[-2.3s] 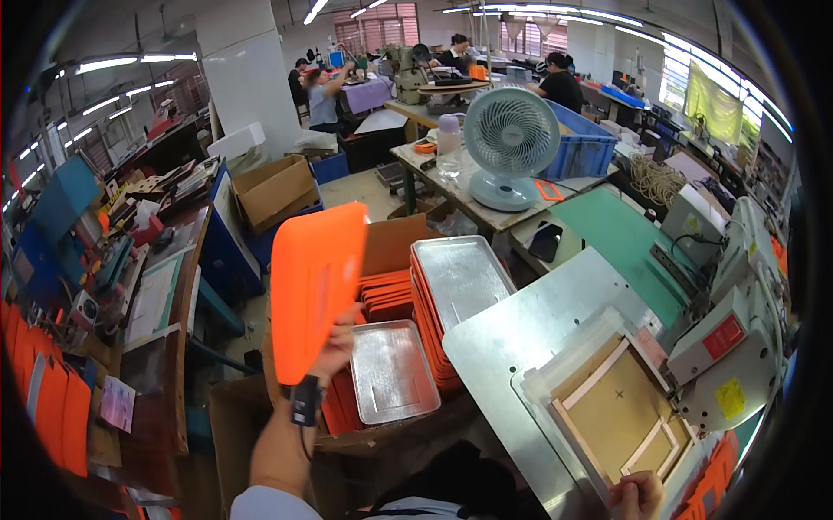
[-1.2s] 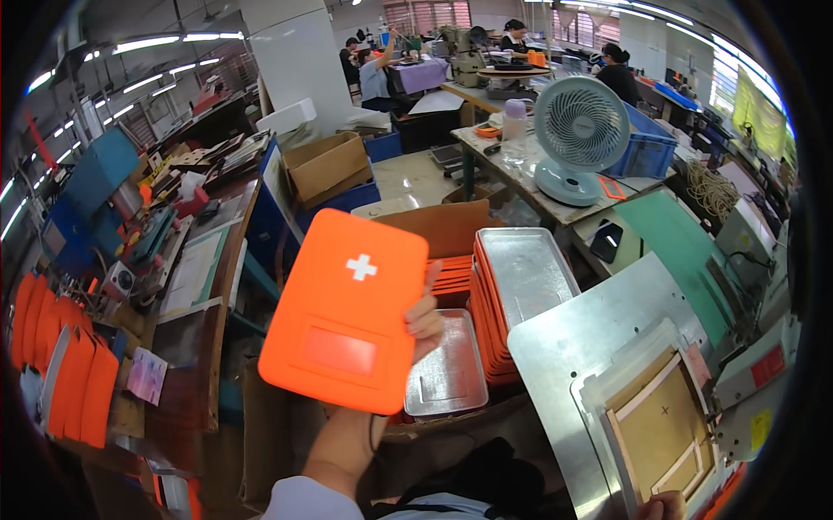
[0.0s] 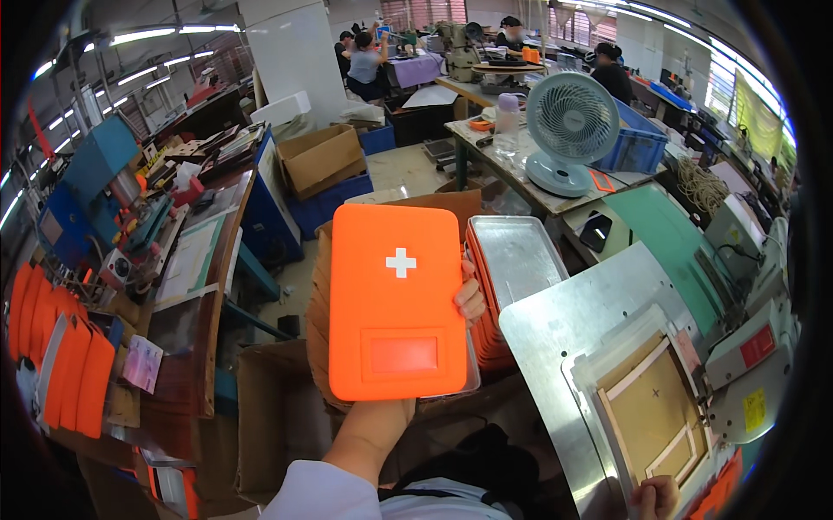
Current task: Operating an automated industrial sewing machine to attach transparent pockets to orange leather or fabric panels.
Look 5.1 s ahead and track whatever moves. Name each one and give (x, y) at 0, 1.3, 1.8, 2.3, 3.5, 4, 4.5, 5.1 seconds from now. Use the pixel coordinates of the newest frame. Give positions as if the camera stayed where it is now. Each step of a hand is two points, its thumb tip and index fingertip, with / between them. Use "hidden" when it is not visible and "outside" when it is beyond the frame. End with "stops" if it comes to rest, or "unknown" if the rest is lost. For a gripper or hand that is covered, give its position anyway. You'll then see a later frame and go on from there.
orange panel with silver lining: (397, 302) (446, 351) stops
left hand: (432, 268)/(470, 271) (399, 282)/(397, 251) (611, 473)/(657, 449) (625, 385)/(657, 357) (624, 452)/(659, 444) (639, 463)/(675, 443) (638, 464)/(658, 440) (623, 462)/(643, 479)
right hand: (644, 490)/(642, 487) outside/(602, 506) unknown

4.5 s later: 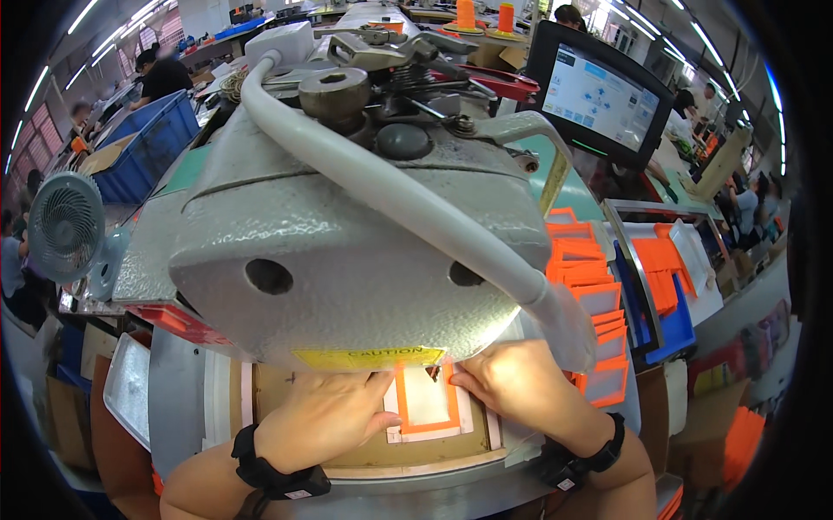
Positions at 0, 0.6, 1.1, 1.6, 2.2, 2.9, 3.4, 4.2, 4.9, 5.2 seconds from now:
orange-edged transparent pocket: (427, 396) (427, 392) (423, 386) (415, 375) (404, 376) (404, 376) (404, 376) hidden hidden hidden
orange panel with silver lining: hidden hidden hidden (647, 464) (541, 429) (705, 429) (573, 440) (355, 410) (363, 394) (364, 395)
left hand: (393, 418)/(385, 370) (365, 449)/(416, 428) (369, 449)/(416, 422) (346, 436)/(390, 413) (272, 490)/(283, 451) outside/(561, 519) outside (241, 465)/(241, 442) (278, 457)/(291, 450) (278, 457)/(290, 449)
right hand: (456, 376)/(473, 369) (459, 412)/(456, 354) (450, 415)/(450, 345) (666, 457)/(655, 442) (531, 453)/(529, 459) (666, 460)/(675, 448) outside/(488, 517) (513, 434)/(514, 407) (503, 436)/(481, 423) (498, 442)/(481, 425)

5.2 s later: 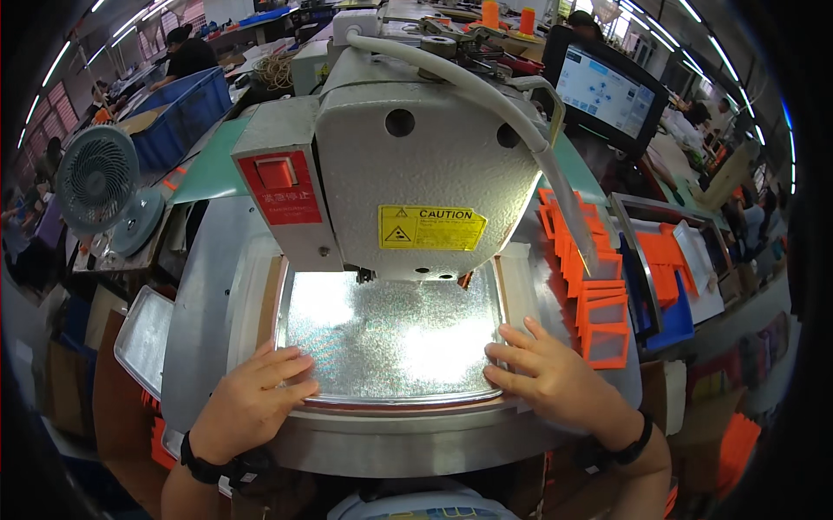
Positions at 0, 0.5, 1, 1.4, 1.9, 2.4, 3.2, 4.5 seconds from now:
orange panel with silver lining: (389, 335) (393, 334) (399, 331) (403, 336) (402, 334) (401, 326) (401, 322) (402, 319)
left hand: (299, 397)/(312, 388) (354, 375)/(372, 321) (348, 383)/(383, 295) (353, 378)/(379, 289) (362, 397)/(390, 302) (358, 404)/(375, 302) (372, 408)/(392, 297) unknown
right hand: (511, 391)/(495, 370) (504, 407)/(496, 370) (494, 410)/(495, 378) (500, 396)/(495, 373) (496, 404)/(498, 378) (477, 331)/(473, 277) (491, 335)/(496, 282) (482, 369)/(475, 267)

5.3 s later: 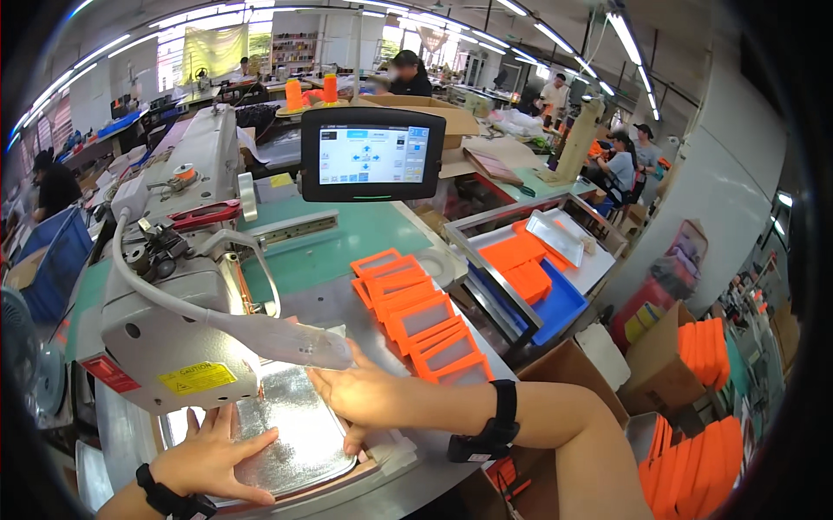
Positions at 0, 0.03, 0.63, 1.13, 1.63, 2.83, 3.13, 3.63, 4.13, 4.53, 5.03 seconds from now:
orange panel with silver lining: (264, 435) (265, 434) (267, 437) (247, 445) (233, 446) (247, 433) (238, 426) (251, 422) (260, 419) (272, 420) (269, 420)
left hand: (276, 508)/(273, 439) (277, 508)/(273, 439) (285, 504)/(286, 435) (272, 510)/(273, 441) (254, 512)/(257, 442) (229, 461)/(225, 423) (223, 449)/(214, 411) (231, 454)/(222, 404) (248, 460)/(240, 402) (252, 455)/(245, 395) (281, 471)/(263, 397)
right hand: (357, 450)/(315, 367) (357, 450)/(316, 368) (367, 449)/(328, 368) (352, 458)/(315, 378) (333, 465)/(314, 392) (303, 408)/(273, 348) (298, 376)/(274, 333) (272, 363)/(260, 337) (285, 375)/(275, 338) (320, 386)/(301, 338) (360, 416)/(314, 341)

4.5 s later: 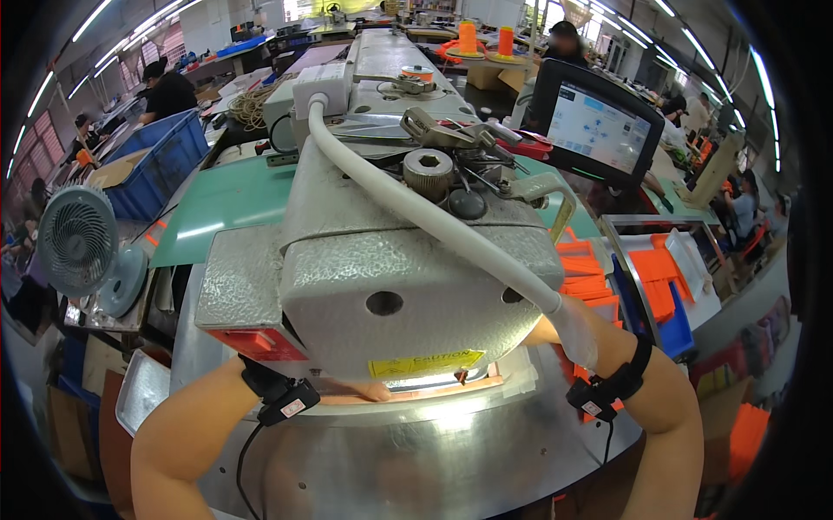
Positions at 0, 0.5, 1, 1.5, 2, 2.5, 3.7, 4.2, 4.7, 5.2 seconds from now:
orange-edged transparent pocket: hidden hidden hidden hidden hidden hidden hidden hidden (165, 463) outside
orange panel with silver lining: (406, 382) (396, 375) (383, 391) (345, 417) (310, 455) (268, 468) (162, 422) (265, 370) (132, 458) outside
left hand: (375, 421)/(377, 346) (393, 437)/(393, 351) (294, 395)/(278, 343) (236, 434)/(214, 375) outside/(185, 466) (236, 491)/(227, 463) (167, 467)/(166, 434) (223, 450)/(220, 409) (157, 425)/(172, 407) (148, 474)/(155, 456)
right hand: (474, 357)/(462, 298) (492, 394)/(472, 304) (488, 398)/(503, 377) (453, 387)/(457, 367) (410, 402)/(405, 384) (378, 457)/(371, 433) (386, 453)/(376, 445) (473, 335)/(473, 340) outside (451, 500)/(434, 494)

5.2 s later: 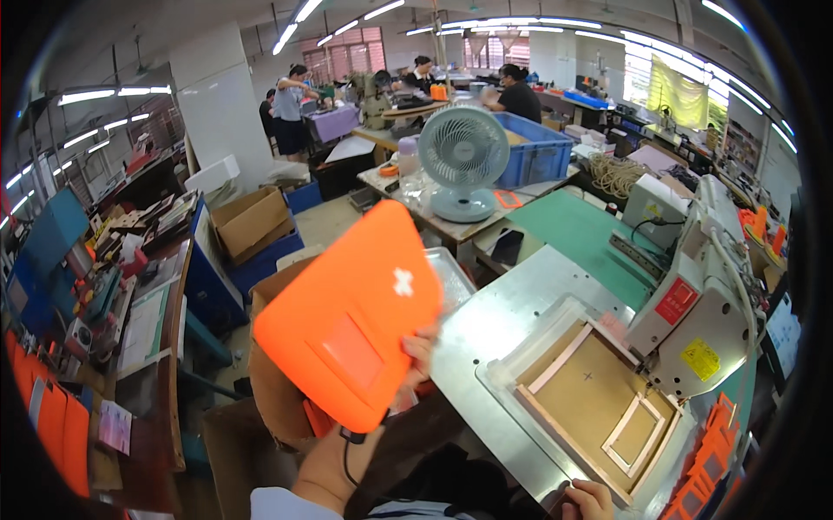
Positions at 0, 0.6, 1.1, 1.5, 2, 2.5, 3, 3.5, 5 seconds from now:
orange panel with silver lining: (354, 312) (360, 371) (377, 380) hidden hidden hidden hidden hidden hidden
orange-edged transparent pocket: (690, 502) (690, 502) (690, 502) (690, 502) (690, 502) outside (680, 518) (647, 444) (634, 435)
left hand: (394, 310)/(428, 308) (315, 354)/(316, 348) (327, 333)/(319, 318) (575, 461)/(610, 443) (586, 426)/(608, 390) (579, 424)/(610, 418) (592, 418)/(611, 415) (582, 432)/(612, 425) (583, 431)/(611, 428)
right hand: (572, 503)/(572, 489) (577, 499)/(573, 491) (559, 509)/(563, 497) outside outside unknown

